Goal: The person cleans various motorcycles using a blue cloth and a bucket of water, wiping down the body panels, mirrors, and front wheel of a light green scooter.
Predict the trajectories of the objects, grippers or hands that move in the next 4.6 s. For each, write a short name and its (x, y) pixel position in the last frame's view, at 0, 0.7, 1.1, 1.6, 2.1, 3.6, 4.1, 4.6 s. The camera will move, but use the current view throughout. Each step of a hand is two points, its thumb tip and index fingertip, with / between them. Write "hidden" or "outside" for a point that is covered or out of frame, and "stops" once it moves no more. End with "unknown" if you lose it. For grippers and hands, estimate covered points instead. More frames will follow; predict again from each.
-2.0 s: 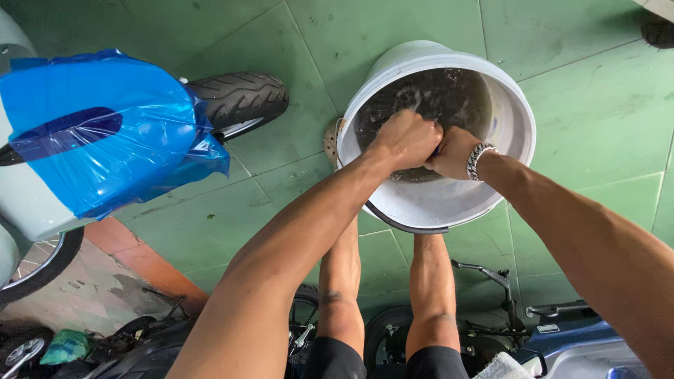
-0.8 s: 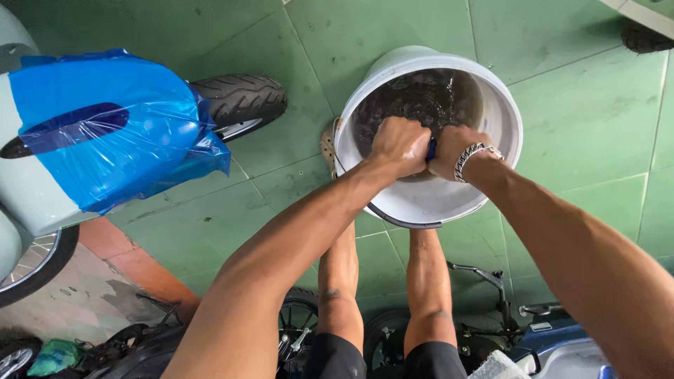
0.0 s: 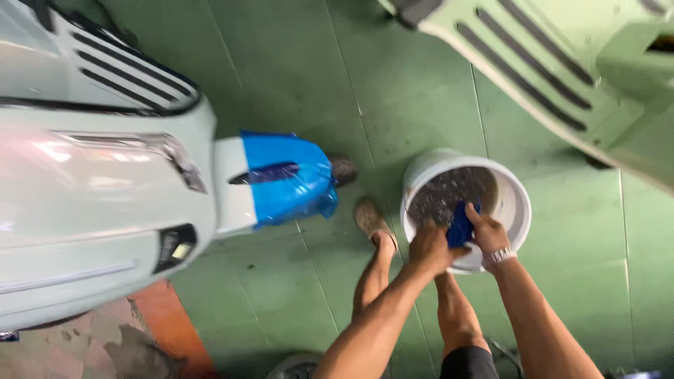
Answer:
blue cloth: (461, 224) (281, 134) outside hidden hidden hidden outside hidden
left hand: (465, 253)/(447, 235) (212, 103)/(210, 97) outside unknown
right hand: (469, 208)/(461, 219) (350, 94)/(343, 90) outside unknown

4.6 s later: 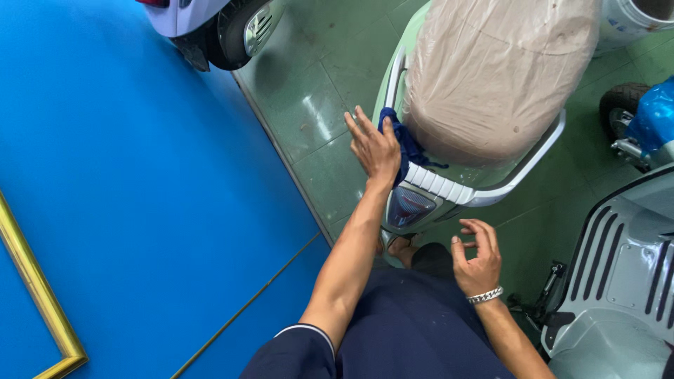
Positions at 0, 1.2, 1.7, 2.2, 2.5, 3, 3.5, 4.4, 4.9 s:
blue cloth: (402, 145) (397, 61) (393, 135) (513, 239) (456, 192) (520, 128) (580, 82) (489, 94) (504, 56)
left hand: (392, 124)/(364, 111) (401, 93)/(392, 57) (393, 191)/(391, 155) (528, 277)/(529, 255) (458, 217)/(464, 180) (527, 154)/(539, 144) (614, 21)/outside (588, 19)/outside (593, 18)/outside
right hand: (457, 235)/(461, 220) (400, 164)/(409, 150) (420, 212)/(423, 204) (501, 264)/(522, 253) (475, 189)/(504, 194) (526, 109)/(542, 99) (560, 93)/(576, 66) (487, 98)/(481, 94) (496, 61)/(495, 49)

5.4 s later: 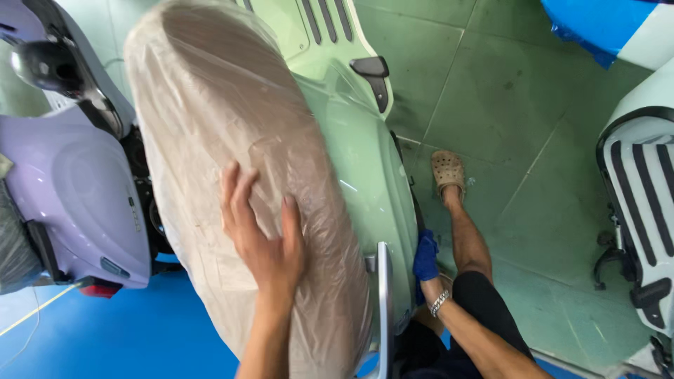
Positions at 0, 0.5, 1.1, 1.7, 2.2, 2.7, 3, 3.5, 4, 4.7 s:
blue cloth: (424, 258) (380, 195) (401, 307) (406, 303) (387, 298) (381, 329) (375, 373) outside (357, 366) (317, 316)
left hand: (286, 200)/(254, 173) (377, 364)/(374, 356) outside outside outside outside outside outside (359, 367)/(331, 356) (306, 294)/(284, 300)
right hand: (416, 233)/(414, 222) (370, 243)/(363, 214) (378, 330)/(390, 304) (406, 285)/(398, 277) (358, 332)/(379, 309) (374, 345)/(381, 329) (382, 369)/(380, 356) outside/(418, 378) (389, 369)/(392, 343) (450, 355)/(449, 335)

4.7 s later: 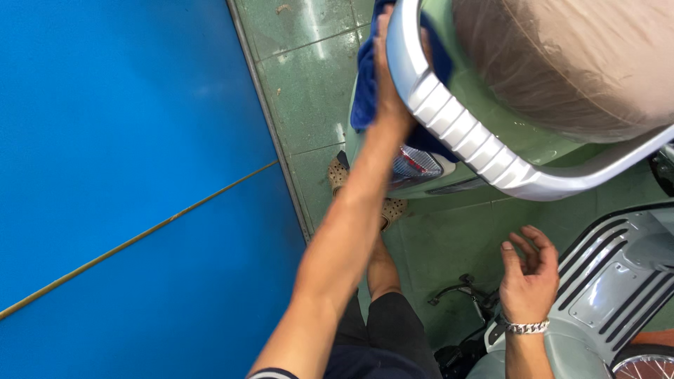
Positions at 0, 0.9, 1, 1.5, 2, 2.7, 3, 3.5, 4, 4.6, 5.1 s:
blue cloth: (392, 89) (387, 89) (371, 109) (379, 101) (410, 174) (412, 144) (407, 109) (376, 181) (369, 119) (473, 194) (374, 183)
left hand: (423, 51)/(417, 15) (416, 92)/(414, 48) (387, 119)/(383, 82) (409, 106)/(400, 65) (426, 200)/(445, 182) (428, 128)/(433, 102) (413, 83)/(409, 70) (374, 174)/(364, 161) (374, 122)/(363, 97) (406, 186)/(419, 175) (365, 181)/(378, 170)
right hand: (507, 247)/(526, 231) (457, 233)/(464, 217) (458, 237)/(465, 222) (453, 249)/(460, 235) (449, 259)/(453, 243) (476, 262)/(478, 251) (465, 255)/(465, 243) (453, 253)/(452, 244) (449, 252)/(450, 242) (504, 250)/(508, 241) (517, 268)/(519, 258)

